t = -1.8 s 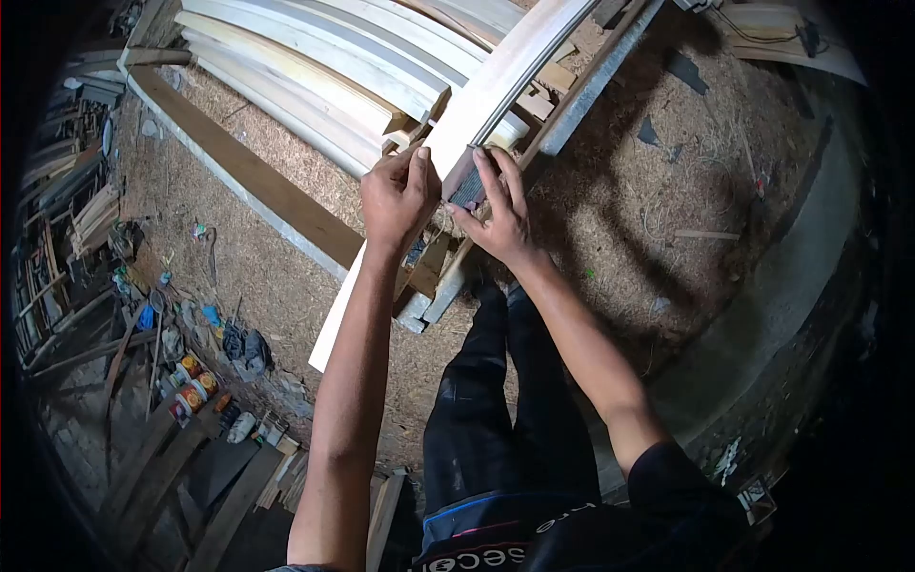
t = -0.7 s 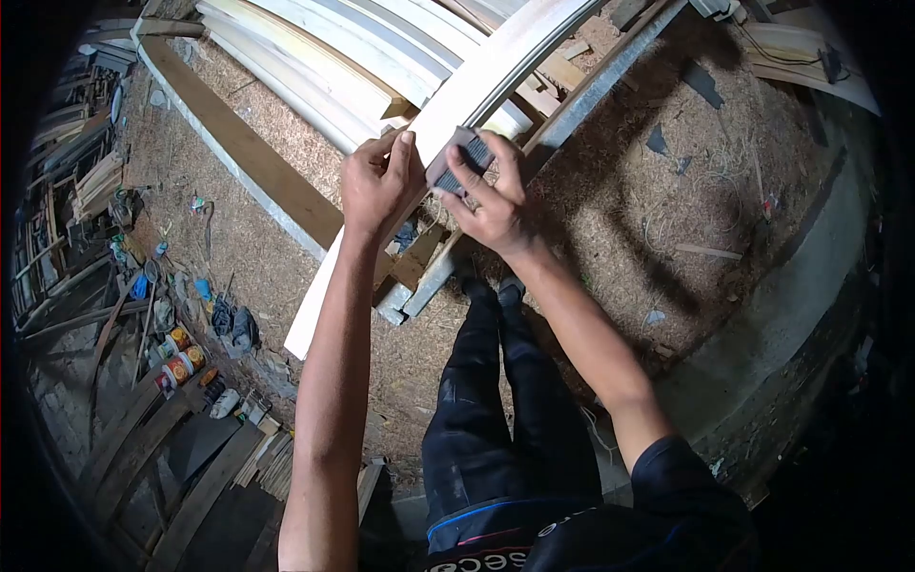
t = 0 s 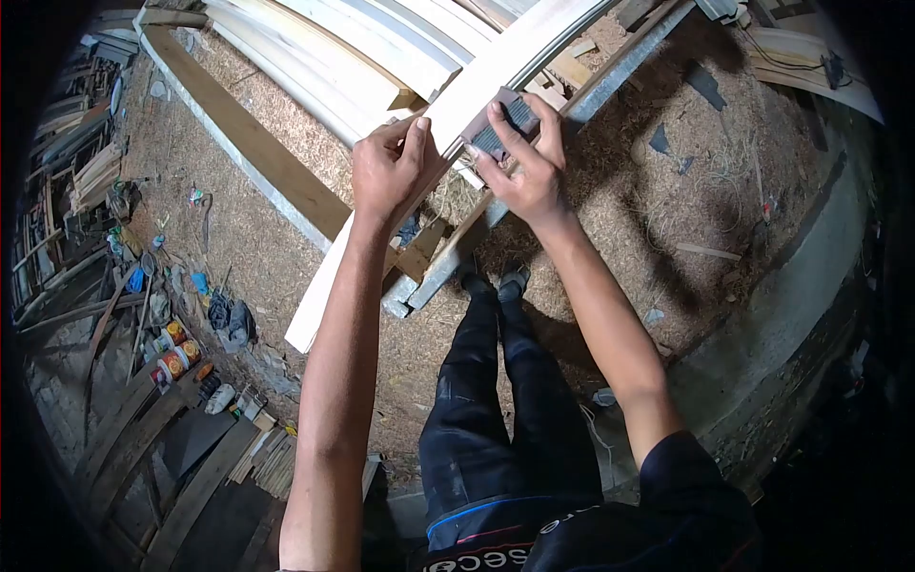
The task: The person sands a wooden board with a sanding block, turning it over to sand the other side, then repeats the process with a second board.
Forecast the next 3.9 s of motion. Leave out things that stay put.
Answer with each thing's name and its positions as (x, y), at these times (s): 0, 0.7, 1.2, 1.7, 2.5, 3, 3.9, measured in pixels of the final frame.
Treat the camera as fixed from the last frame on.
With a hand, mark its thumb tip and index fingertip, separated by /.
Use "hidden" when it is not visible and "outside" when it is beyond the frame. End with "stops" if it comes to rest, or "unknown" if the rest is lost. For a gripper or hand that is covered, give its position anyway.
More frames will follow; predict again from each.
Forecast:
dark sanding block with sandpaper: (500, 124) (497, 132) (504, 119) (496, 133) (482, 168) (475, 164) (523, 111)
left hand: (423, 119)/(417, 120) (424, 121)/(416, 119) (423, 121)/(419, 122) (423, 121)/(417, 120) (437, 120)/(426, 116) stops
right hand: (472, 157)/(484, 106) (467, 161)/(478, 115) (481, 151)/(498, 100) (469, 163)/(523, 110) (478, 154)/(507, 148) (482, 155)/(505, 141) (527, 92)/(548, 91)

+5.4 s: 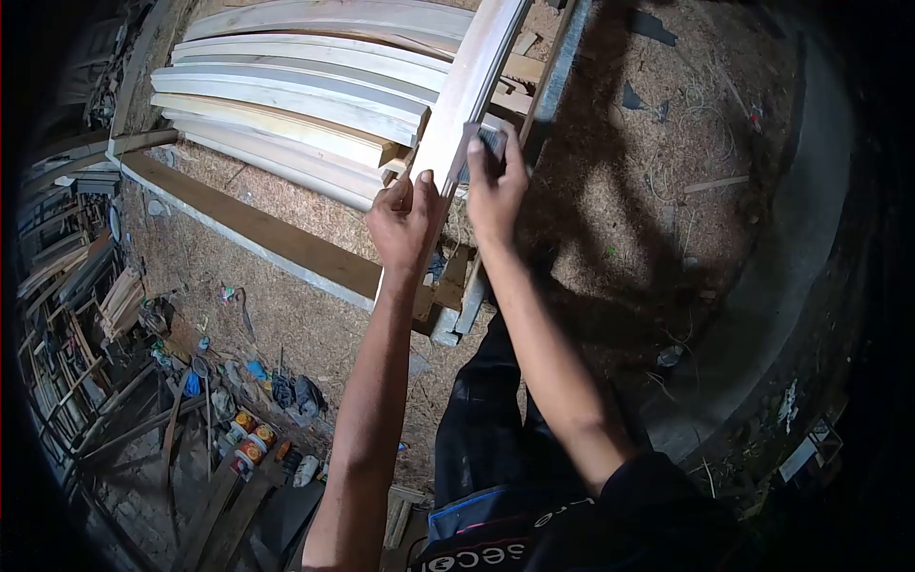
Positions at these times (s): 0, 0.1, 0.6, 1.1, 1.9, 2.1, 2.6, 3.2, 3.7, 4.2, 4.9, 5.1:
dark sanding block with sandpaper: (482, 152) (468, 184) (477, 165) (465, 195) (481, 156) (464, 219) (467, 212) (469, 199) (473, 179) (468, 193) (468, 195) (485, 146)
right hand: (475, 142)/(498, 125) (460, 176)/(487, 153) (471, 152)/(489, 136) (457, 186)/(479, 166) (475, 147)/(491, 132) (461, 209)/(480, 190) (465, 202)/(485, 180) (465, 189)/(485, 168) (470, 168)/(492, 151) (465, 183)/(488, 162) (463, 184)/(485, 164) (477, 132)/(500, 116)

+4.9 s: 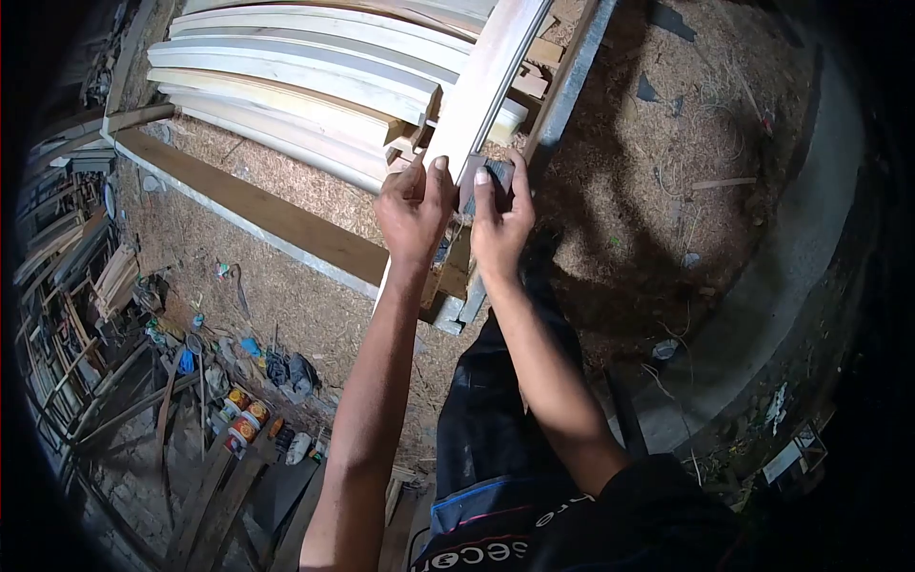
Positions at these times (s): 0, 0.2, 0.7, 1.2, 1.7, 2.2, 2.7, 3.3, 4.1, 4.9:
dark sanding block with sandpaper: (486, 186) (508, 135) (486, 183) (475, 212) (490, 171) (508, 138) (503, 143) (503, 141) (493, 154) (481, 184)
right hand: (482, 174)/(505, 153) (502, 120)/(525, 103) (482, 167)/(509, 147) (468, 203)/(495, 178) (488, 163)/(516, 142) (502, 127)/(528, 112) (498, 129)/(532, 114) (499, 125)/(530, 109) (492, 140)/(517, 123) (475, 176)/(511, 148)

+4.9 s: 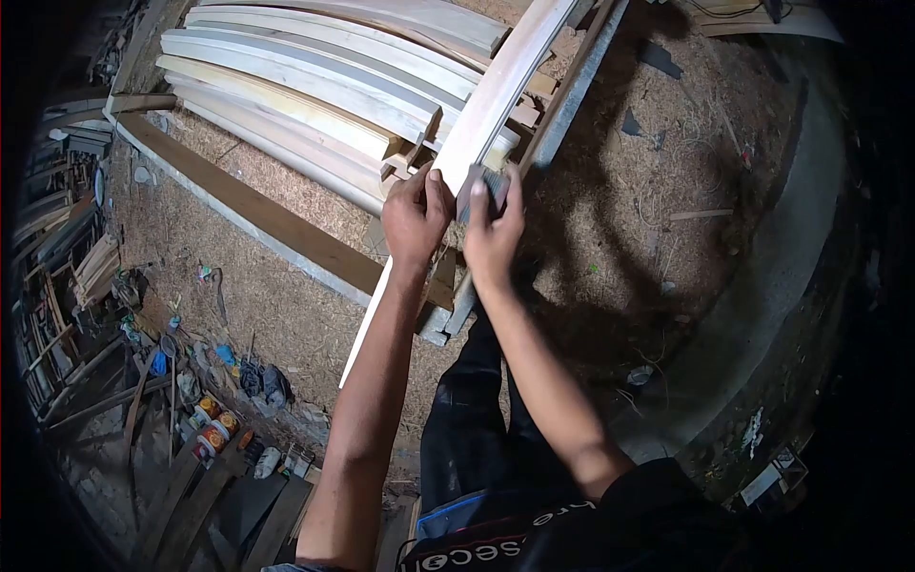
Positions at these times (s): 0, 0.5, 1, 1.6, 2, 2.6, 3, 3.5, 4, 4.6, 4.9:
dark sanding block with sandpaper: (483, 194) (498, 164) (505, 151) (484, 186) (491, 172) (500, 158) (498, 162) (482, 200) (471, 218) (474, 216) (499, 171)
long pale wooden board: (465, 143) (463, 146) (454, 162) stops
left hand: (436, 173)/(429, 167) (435, 173)/(431, 167) (412, 219)/(409, 210) stops
right hand: (479, 187)/(511, 165) (494, 156)/(526, 141) (502, 141)/(528, 129) (480, 177)/(513, 157) (486, 168)/(515, 150) (495, 147)/(522, 135) (495, 153)/(520, 140) (476, 189)/(504, 170) (467, 209)/(496, 187) (471, 205)/(497, 183) (493, 161)/(516, 147)

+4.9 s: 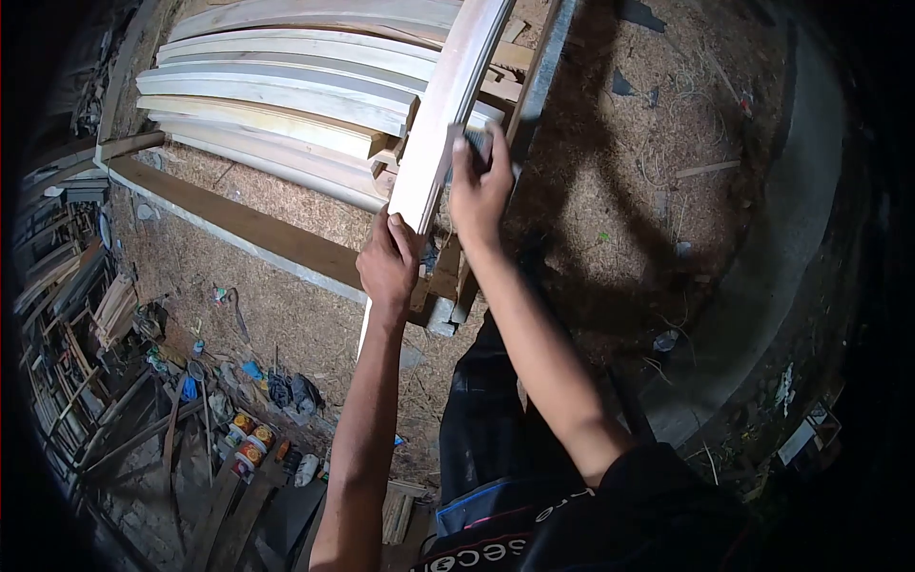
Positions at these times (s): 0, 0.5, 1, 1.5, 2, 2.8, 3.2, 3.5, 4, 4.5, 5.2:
dark sanding block with sandpaper: (469, 152) (472, 142) (475, 133) (509, 49) (505, 55) (528, 8) (517, 26) outside (513, 34) (499, 65) (496, 76)
long pale wooden board: (425, 157) (427, 149) (431, 146) (434, 141) stops
right hand: (460, 142)/(484, 123) (461, 133)/(491, 115) (465, 118)/(495, 104) (496, 35)/(528, 27) (496, 43)/(523, 35) outside (512, 8)/(527, 7) outside (507, 14)/(526, 14) (489, 49)/(518, 40) (484, 62)/(514, 52)

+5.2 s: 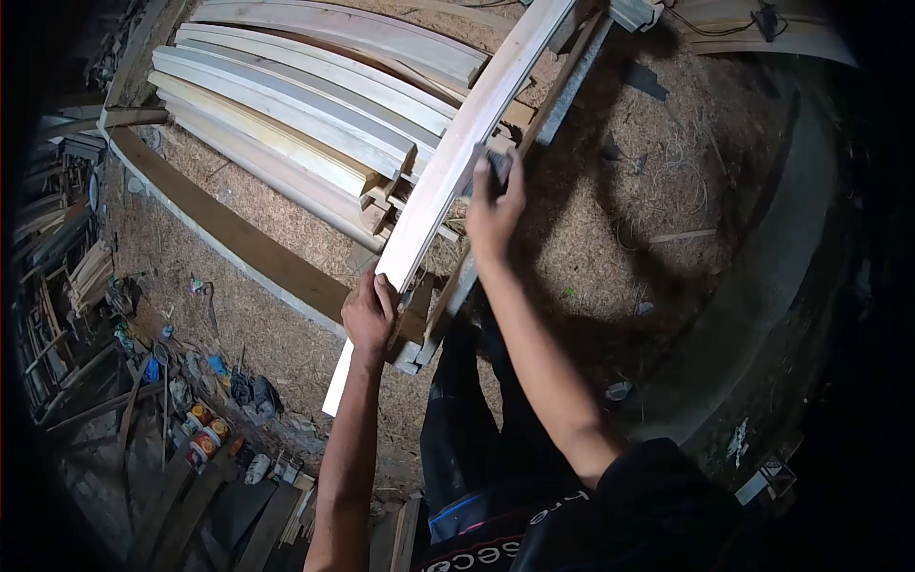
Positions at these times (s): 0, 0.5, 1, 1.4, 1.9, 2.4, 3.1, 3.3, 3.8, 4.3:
dark sanding block with sandpaper: (489, 172) (515, 122) (470, 198) (479, 185) (482, 182) (455, 238) (472, 205) (488, 180) (501, 159) (478, 199)
right hand: (481, 162)/(510, 147) (505, 112)/(527, 106) (463, 193)/(496, 174) (474, 176)/(503, 160) (486, 176)/(504, 162) (454, 227)/(473, 209) (471, 191)/(491, 176) (485, 170)/(511, 155) (500, 144)/(524, 135) (475, 184)/(502, 170)

